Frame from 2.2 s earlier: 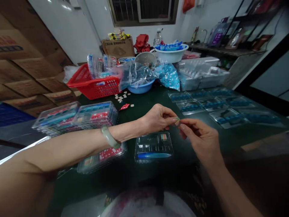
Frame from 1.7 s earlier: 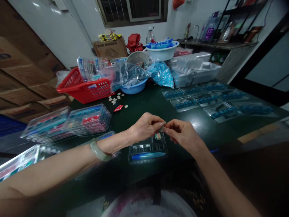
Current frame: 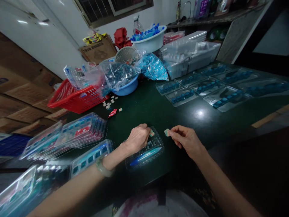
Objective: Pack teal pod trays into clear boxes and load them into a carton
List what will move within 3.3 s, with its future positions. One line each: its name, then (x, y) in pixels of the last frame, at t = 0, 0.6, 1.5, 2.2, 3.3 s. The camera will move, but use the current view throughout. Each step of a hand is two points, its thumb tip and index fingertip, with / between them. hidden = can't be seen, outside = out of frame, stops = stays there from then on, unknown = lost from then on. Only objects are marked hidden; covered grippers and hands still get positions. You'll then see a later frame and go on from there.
small beige square tile: (167, 132) (161, 135) hidden hidden hidden
clear tray of teal pods: (182, 96) (182, 96) (182, 96) (182, 96) (180, 104)
left hand: (150, 132)/(148, 137) (149, 137)/(148, 141) (144, 140)/(147, 139) (144, 142)/(147, 137) (123, 132)/(124, 125)
right hand: (170, 131)/(170, 135) (163, 133)/(165, 137) (150, 134)/(151, 137) (150, 136)/(151, 137) (181, 112)/(182, 114)

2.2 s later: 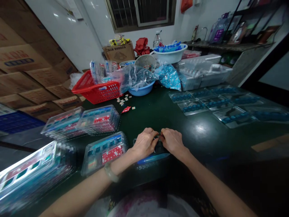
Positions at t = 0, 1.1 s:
left hand: (158, 139)/(160, 135) (145, 125)/(144, 119)
right hand: (161, 135)/(162, 137) (192, 120)/(192, 122)

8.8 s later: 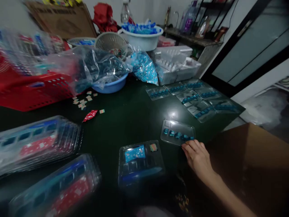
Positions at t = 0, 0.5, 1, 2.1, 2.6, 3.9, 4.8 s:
clear tray of teal pods: (178, 133) (176, 146) (161, 192) (146, 193) (127, 206) (147, 163) (116, 162)
right hand: (185, 147)/(182, 147) (191, 156)/(187, 154) (184, 205)/(182, 206) (180, 188)/(176, 181) (162, 198)/(160, 195) (165, 182)/(161, 174) (168, 179)/(167, 170)

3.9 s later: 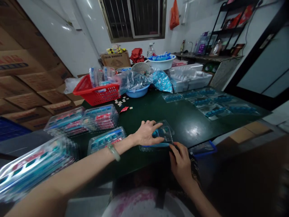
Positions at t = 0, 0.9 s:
clear tray of teal pods: (159, 133) (141, 122)
left hand: (163, 139)/(164, 124) (141, 140)/(145, 116)

